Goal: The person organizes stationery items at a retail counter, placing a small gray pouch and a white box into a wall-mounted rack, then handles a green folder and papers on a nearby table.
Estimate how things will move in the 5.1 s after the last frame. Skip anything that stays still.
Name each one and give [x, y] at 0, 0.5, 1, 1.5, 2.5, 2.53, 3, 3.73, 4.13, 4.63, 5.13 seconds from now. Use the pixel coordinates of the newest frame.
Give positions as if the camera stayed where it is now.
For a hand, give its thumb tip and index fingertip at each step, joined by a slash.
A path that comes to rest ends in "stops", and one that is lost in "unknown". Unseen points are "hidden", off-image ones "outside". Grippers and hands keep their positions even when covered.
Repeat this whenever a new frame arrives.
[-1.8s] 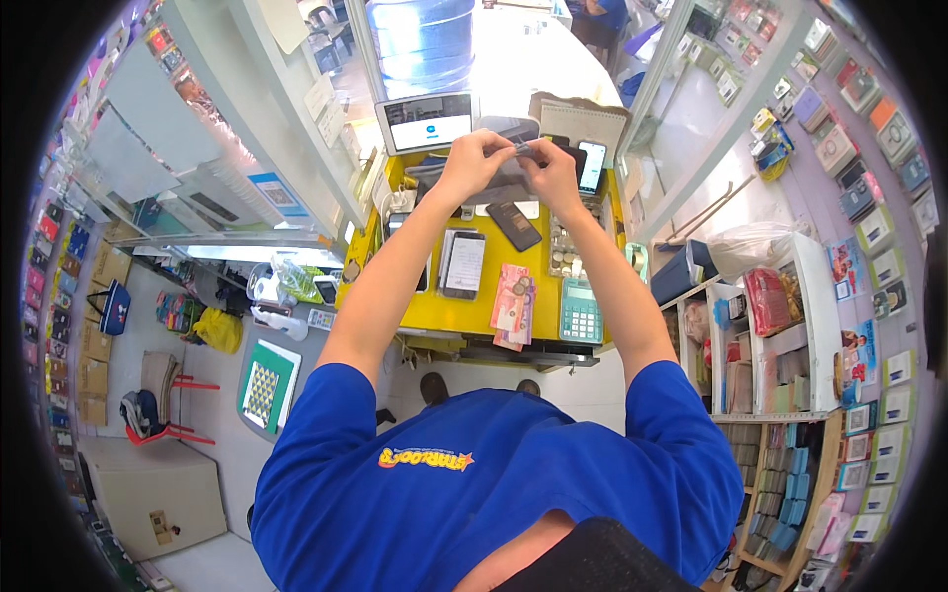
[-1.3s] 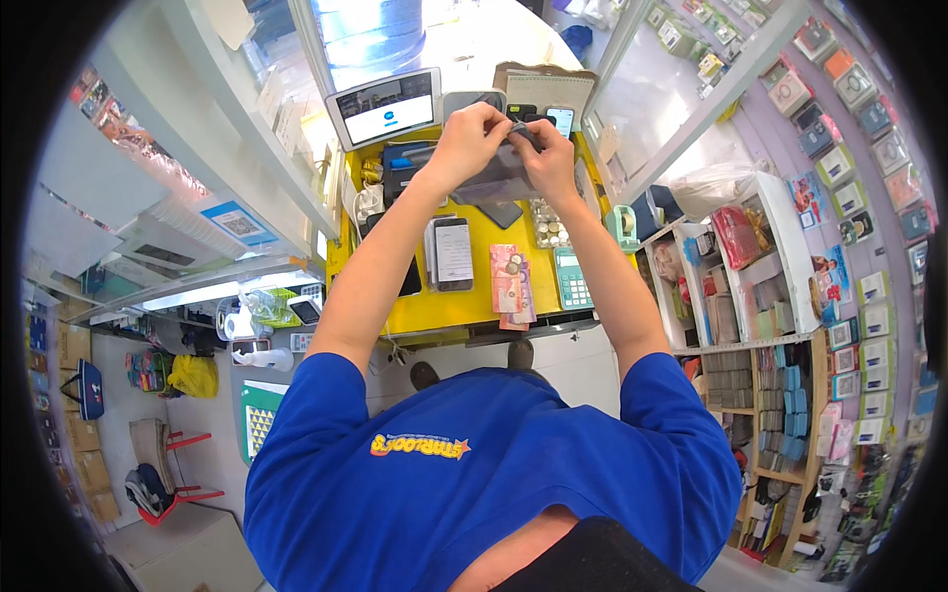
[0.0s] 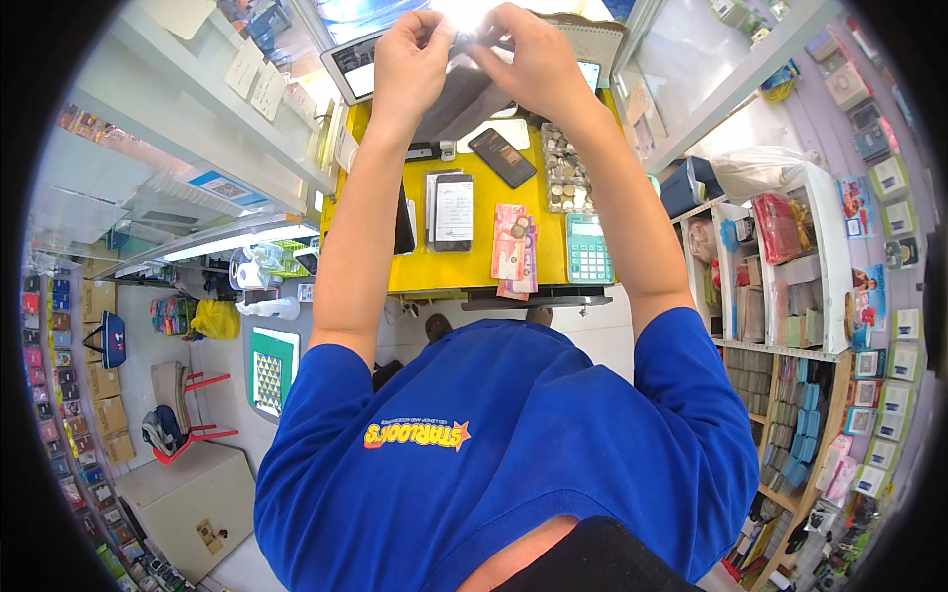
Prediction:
gray mesh zipper pouch: [464, 92] [485, 133] [504, 154] [489, 172] [508, 211] [508, 212] [512, 204] [511, 222] [517, 217] [517, 212] [507, 222]
left hand: [452, 20]/[451, 21] [474, 58]/[477, 64] [486, 123]/[487, 107] [468, 131]/[469, 124] [486, 148]/[485, 141] [485, 149]/[485, 143] [493, 148]/[494, 141] [488, 170]/[492, 171] stops
right hand: [471, 51]/[474, 37] [488, 79]/[483, 65] [503, 96]/[498, 77] [493, 110]/[488, 105] [500, 118]/[504, 114] [499, 121]/[504, 116] [506, 115]/[509, 114] [508, 147]/[508, 140] [510, 139]/[515, 136] [511, 152]/[511, 146] [505, 152]/[508, 149]

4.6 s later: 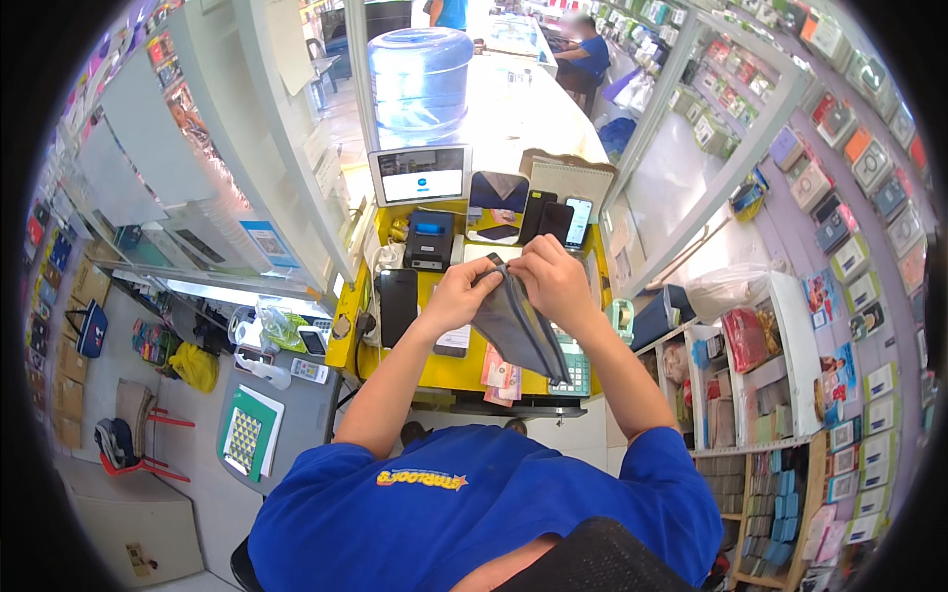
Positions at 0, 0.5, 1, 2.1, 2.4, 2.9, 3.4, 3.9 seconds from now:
gray mesh zipper pouch: [514, 323] [504, 331] [500, 327] [492, 338] [501, 341] [503, 341] [503, 355] [478, 353]
left hand: [499, 278]/[498, 284] [495, 283]/[497, 284] [498, 291]/[496, 293] [491, 304]/[488, 301] [492, 304]/[490, 304] [495, 310]/[496, 303] [508, 307]/[503, 277] [503, 296]/[506, 281]
right hand: [517, 272]/[518, 267] [510, 273]/[513, 270] [515, 284]/[517, 279] [514, 300]/[518, 295] [510, 294]/[512, 290] [512, 307]/[519, 304] [511, 292]/[517, 295] [519, 287]/[512, 274]

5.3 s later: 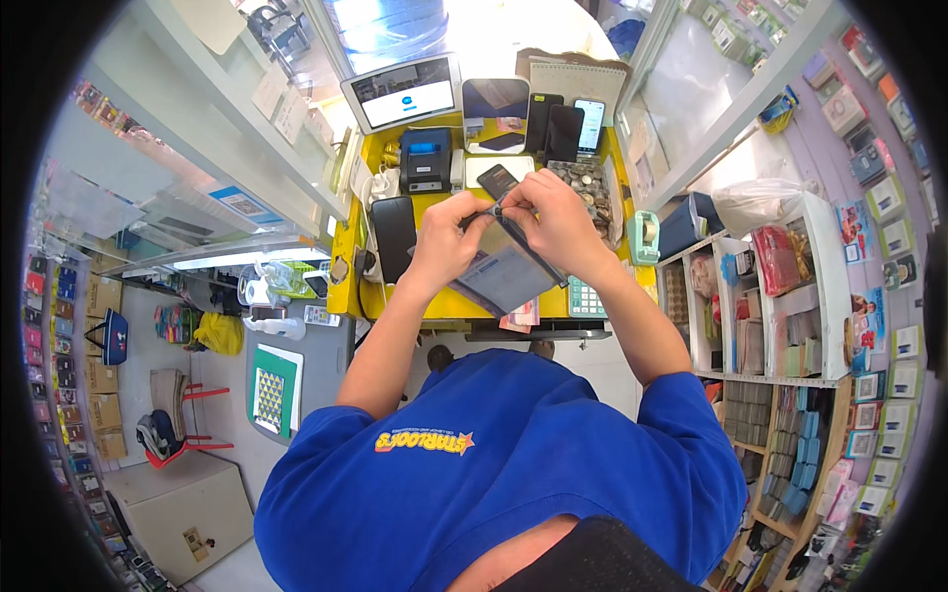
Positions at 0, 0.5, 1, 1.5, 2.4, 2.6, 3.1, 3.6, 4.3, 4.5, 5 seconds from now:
gray mesh zipper pouch: [504, 269] [515, 275] [508, 272] [503, 260] [529, 235] [501, 239] [523, 261] [490, 270] [451, 294] [454, 293] [468, 293]
left hand: [490, 219]/[488, 211] [492, 220]/[492, 214] [490, 218]/[488, 215] [486, 219]/[485, 218] [493, 217]/[494, 211] [418, 227]/[420, 220] [508, 258]/[505, 261] [430, 268]/[434, 280] [434, 289]/[432, 301] [437, 289]/[436, 300] [449, 287]/[446, 299]
right hand: [512, 211]/[516, 207] [510, 203]/[503, 197] [519, 219]/[515, 211] [516, 197]/[512, 188] [557, 190]/[558, 185] [621, 194]/[623, 193] [519, 222]/[536, 191] [539, 252]/[540, 246] [514, 283]/[520, 251] [520, 277]/[523, 253] [522, 274]/[525, 256]

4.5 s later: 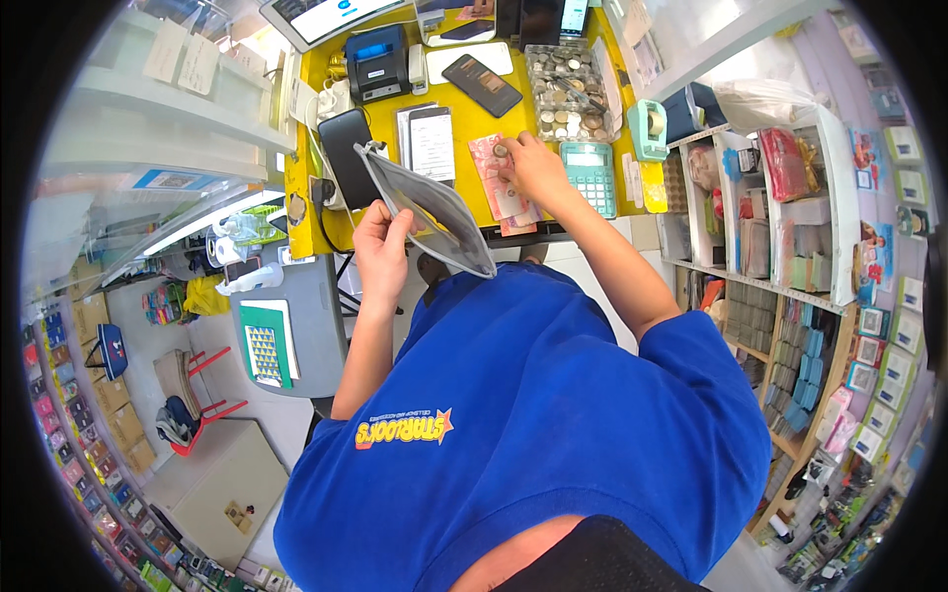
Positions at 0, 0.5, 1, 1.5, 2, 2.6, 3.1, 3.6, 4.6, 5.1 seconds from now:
gray mesh zipper pouch: [428, 212] [445, 208] [447, 205] [452, 216] [439, 233] [458, 215] [466, 196] [438, 197] [453, 192] [475, 177]
stack of pink banknotes: [505, 186] [505, 186] [505, 186] [505, 186] [491, 161] [543, 147] [483, 202] [458, 202] hidden hidden
left hand: [407, 210]/[408, 223] [421, 204]/[420, 219] [424, 198]/[422, 215] [428, 223]/[440, 220] [420, 239]/[432, 233] [443, 219]/[456, 218] [463, 218]/[471, 224] [469, 221]/[475, 226] [486, 215]/[494, 217] [495, 201]/[504, 197]
right hand: [504, 176]/[505, 149] [506, 172]/[508, 151] [505, 180]/[509, 167] [491, 185]/[497, 178] [492, 175]/[508, 154] [533, 150]/[527, 134] [506, 201]/[502, 189] [479, 206]/[483, 198] [489, 186]/[502, 181] [492, 192]/[492, 182]

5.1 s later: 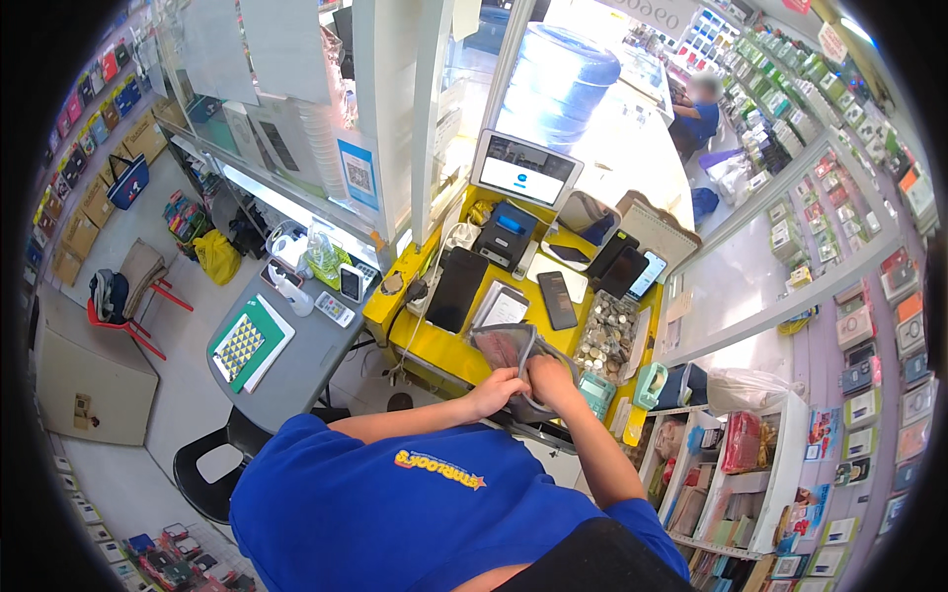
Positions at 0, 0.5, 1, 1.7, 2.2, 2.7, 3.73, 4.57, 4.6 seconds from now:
gray mesh zipper pouch: [518, 360] [529, 360] [548, 373] [496, 339] [462, 313] [466, 429] hidden hidden hidden
left hand: [524, 383]/[530, 385] [504, 344]/[494, 322] [535, 358]/[537, 346] [472, 320]/[479, 325] [425, 222]/[438, 243] [451, 385]/[481, 409] [473, 402]/[477, 402] [428, 430]/[423, 436] [429, 430]/[423, 435]
right hand: [523, 377]/[525, 371] [560, 392]/[557, 383] [589, 382]/[591, 361] [567, 344]/[563, 332] [529, 334]/[514, 325] [495, 463]/[487, 458] [534, 433]/[533, 430] [492, 472]/[491, 479] [492, 469]/[491, 475]

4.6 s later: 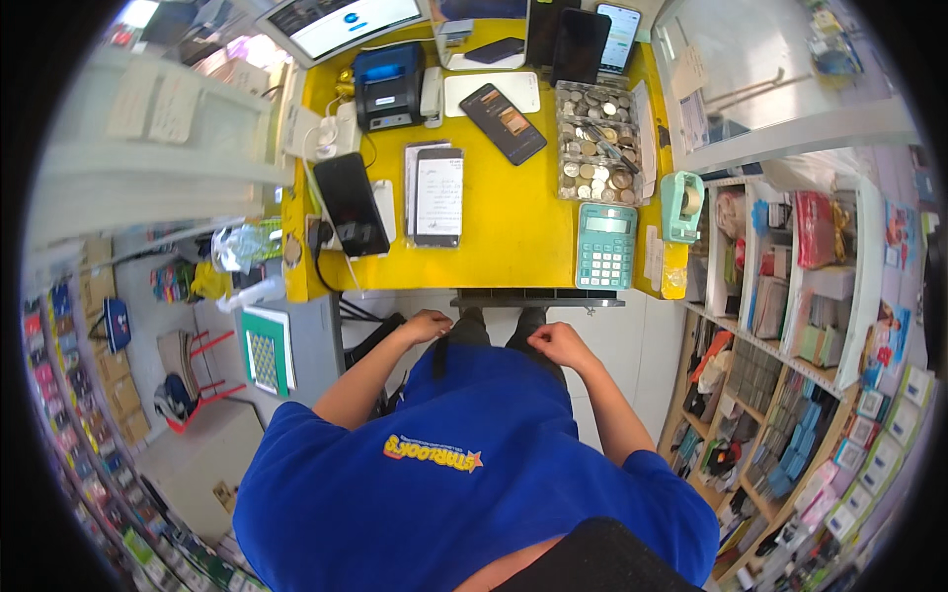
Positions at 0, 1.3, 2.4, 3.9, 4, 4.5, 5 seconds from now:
bagged black phone with paper slip: [438, 197] [495, 216] [681, 476] outside outside outside outside
bagged dark blue phone with paper slip: [410, 192] [497, 256] [677, 523] outside outside outside outside
sheer white curtain: outside outside outside [666, 560] [667, 571] [669, 580] hidden
left hand: [453, 324]/[452, 329] [497, 189]/[497, 186] [679, 436]/[679, 427] outside outside [676, 591]/[671, 585] [648, 586]/[644, 580]
right hand: [532, 342]/[535, 347] [523, 202]/[518, 197] [681, 492]/[684, 477] [675, 562]/[676, 554] [650, 581]/[650, 576] outside outside

